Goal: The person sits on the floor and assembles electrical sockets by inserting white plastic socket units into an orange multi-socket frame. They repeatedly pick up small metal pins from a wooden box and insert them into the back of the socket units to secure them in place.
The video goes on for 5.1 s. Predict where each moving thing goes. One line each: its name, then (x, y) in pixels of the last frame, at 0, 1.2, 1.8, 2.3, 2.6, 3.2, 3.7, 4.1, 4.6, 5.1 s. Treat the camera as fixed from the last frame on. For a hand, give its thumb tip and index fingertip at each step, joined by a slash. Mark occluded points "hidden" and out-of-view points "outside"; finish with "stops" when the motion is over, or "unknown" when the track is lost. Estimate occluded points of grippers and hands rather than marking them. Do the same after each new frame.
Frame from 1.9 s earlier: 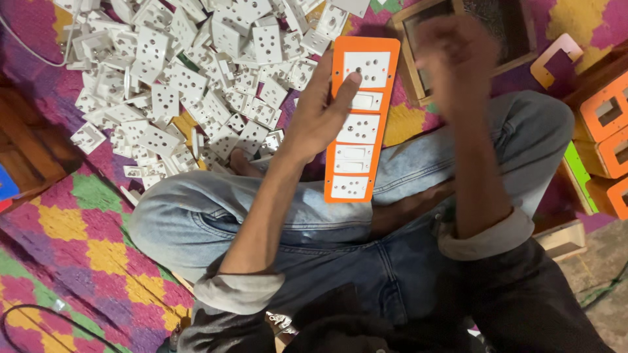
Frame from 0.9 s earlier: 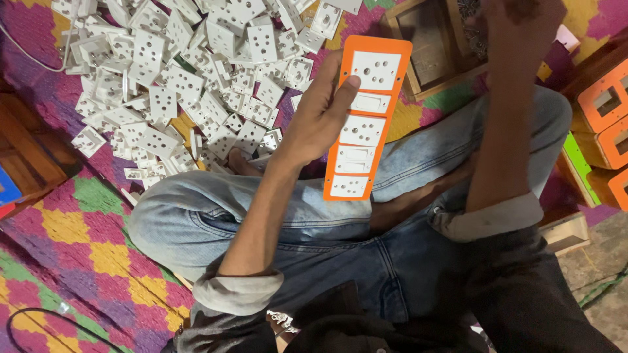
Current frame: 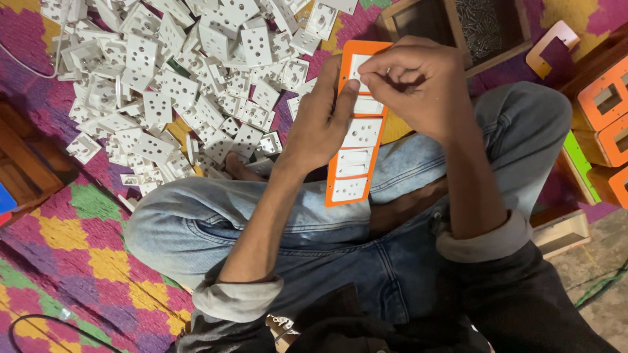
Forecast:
orange socket frame with white sockets: (360, 125) (337, 107) (332, 109) (335, 116) (338, 117) (337, 113) (341, 118) (344, 115) (346, 118) (353, 118)
left hand: (353, 83)/(355, 58) (319, 70)/(317, 52) (315, 63)/(318, 47) (318, 70)/(323, 58) (322, 71)/(327, 57) (323, 74)/(320, 55) (333, 75)/(330, 48) (336, 77)/(324, 40) (340, 78)/(338, 59) (347, 76)/(351, 51)
right hand: (367, 79)/(369, 69) (379, 110)/(384, 102) (368, 112)/(378, 110) (378, 106)/(382, 100) (383, 97)/(382, 101) (388, 64)/(388, 59) (350, 75)/(349, 68) (353, 70)/(354, 65) (348, 72)/(354, 68) (369, 66)/(377, 45)

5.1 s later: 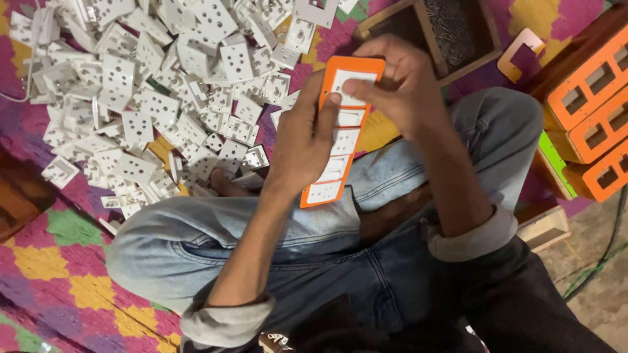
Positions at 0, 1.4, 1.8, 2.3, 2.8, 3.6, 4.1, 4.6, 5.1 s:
orange socket frame with white sockets: (342, 134) (335, 141) (339, 147) (319, 148) (312, 154) (315, 156) (310, 157) (311, 161) (306, 165)
left hand: (335, 95)/(337, 70) (323, 94)/(329, 81) (331, 97)/(338, 87) (316, 92)/(340, 64) (311, 101)/(341, 67) (313, 102)/(351, 77) (308, 102)/(346, 83) (309, 103)/(353, 94) (307, 112)/(343, 102)
right hand: (355, 83)/(362, 62) (463, 38)/(460, 29) (459, 33)/(460, 29) (370, 89)/(367, 83) (340, 103)/(333, 104) (343, 110)/(337, 109) (341, 115)/(339, 108) (338, 132)/(348, 122) (332, 144)/(340, 122)

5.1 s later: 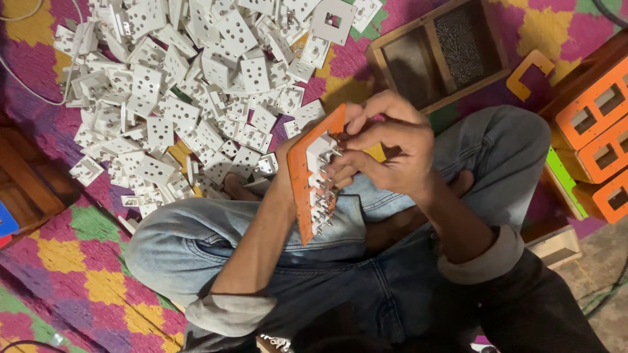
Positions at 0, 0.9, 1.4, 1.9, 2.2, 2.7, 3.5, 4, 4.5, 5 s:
orange socket frame with white sockets: (315, 175) (331, 138) (323, 133) (320, 132) (323, 130) (332, 132) (313, 149) stops
two-compartment wooden box of metal pins: (440, 57) (440, 56) (384, 82) (373, 92) stops
left hand: (317, 124)/(352, 114) (319, 97)/(311, 86) (318, 92)/(306, 76) (325, 102)/(308, 82) (333, 102)/(312, 79) (346, 106)/(323, 77) (295, 91)/(304, 97) stops
right hand: (336, 156)/(345, 136) (464, 68)/(466, 59) (402, 103)/(403, 95) (390, 88)/(392, 82) (366, 90)/(359, 88) (363, 85)/(376, 75) (405, 109)/(410, 95) (419, 102)/(409, 94) (404, 107)/(407, 93) (402, 108)/(407, 97)

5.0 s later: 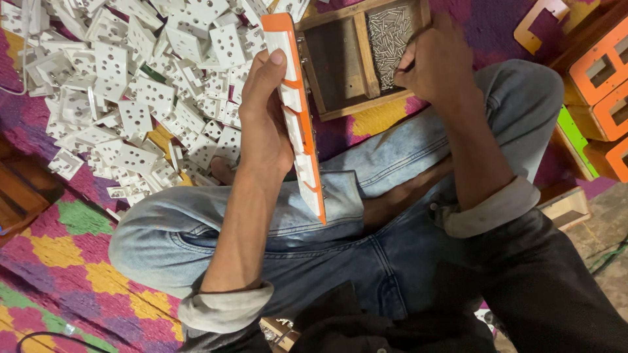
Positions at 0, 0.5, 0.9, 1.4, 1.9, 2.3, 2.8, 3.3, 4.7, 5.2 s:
orange socket frame with white sockets: (297, 122) (311, 139) (316, 144) (317, 144) (315, 143) (312, 144) (308, 144) (312, 145) (307, 107) (310, 105)
left hand: (277, 56)/(287, 69) (306, 67)/(323, 82) (322, 72)/(339, 79) (324, 72)/(341, 80) (316, 69)/(333, 74) (315, 69)/(331, 80) (309, 68)/(324, 76) (312, 67)/(329, 77) (281, 60)/(292, 56) (287, 62)/(298, 52)
right hand: (399, 78)/(402, 66) (360, 72)/(373, 59) (354, 73)/(364, 67) (348, 75)/(353, 71) (357, 92)/(346, 76) (360, 90)/(343, 69) (369, 80)/(339, 66) (371, 82)/(343, 70) (413, 43)/(408, 39) (389, 54)/(385, 49)

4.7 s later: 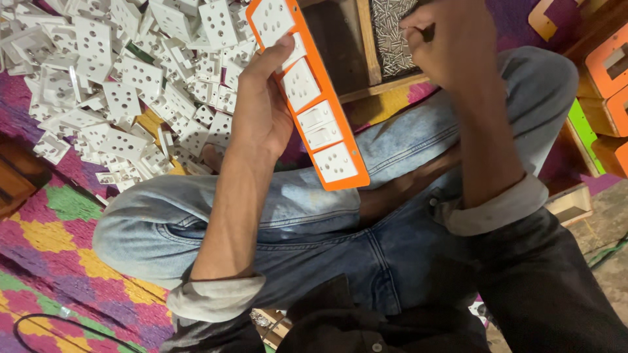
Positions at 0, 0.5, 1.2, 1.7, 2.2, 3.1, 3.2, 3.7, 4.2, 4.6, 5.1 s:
orange socket frame with white sockets: (308, 93) (311, 92) (312, 93) (297, 106) (309, 104) (314, 89) (313, 87) (308, 86) (313, 90) stops
left hand: (282, 42)/(293, 39) (289, 44)/(299, 35) (291, 45)/(302, 38) (277, 63)/(288, 52) (290, 50)/(296, 40) (304, 50)/(308, 45) (298, 48)/(306, 47) (293, 44)/(298, 34) (292, 41)/(300, 30) (297, 46)/(302, 36) (303, 48)/(308, 36)
right hand: (415, 33)/(410, 28) (390, 44)/(387, 38) (392, 38)/(387, 34) (379, 53)/(376, 51) (389, 53)/(393, 48) (394, 58)/(398, 51) (393, 58)/(395, 50) (396, 60)/(401, 54) (394, 59)/(393, 49) (403, 44)/(409, 30) (411, 11)/(423, 8)

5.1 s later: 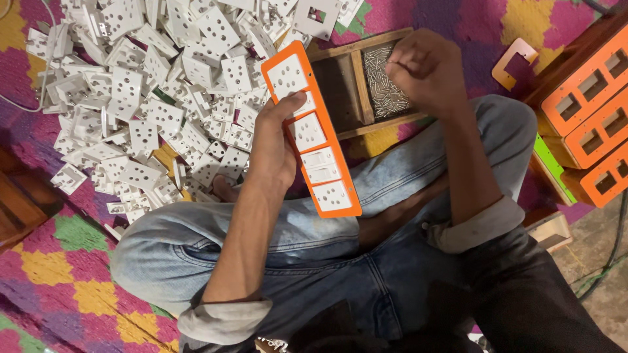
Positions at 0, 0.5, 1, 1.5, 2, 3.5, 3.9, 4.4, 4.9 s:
orange socket frame with white sockets: (309, 132) (316, 123) (325, 124) (323, 125) (323, 124) (326, 128) (337, 130) (336, 127) (322, 111)
left hand: (299, 97)/(302, 87) (312, 95)/(304, 80) (326, 103)/(317, 86) (324, 103)/(317, 89) (325, 103)/(318, 86) (331, 108)/(330, 98) (340, 105)/(341, 96) (332, 98)/(333, 87) (322, 96)/(335, 84)
right hand: (390, 68)/(399, 65) (384, 69)/(385, 68) (380, 83)/(378, 80) (406, 67)/(382, 55) (406, 71)/(378, 44) (345, 100)/(341, 101) (350, 95)/(365, 94) (402, 62)/(395, 50) (371, 95)/(379, 63)

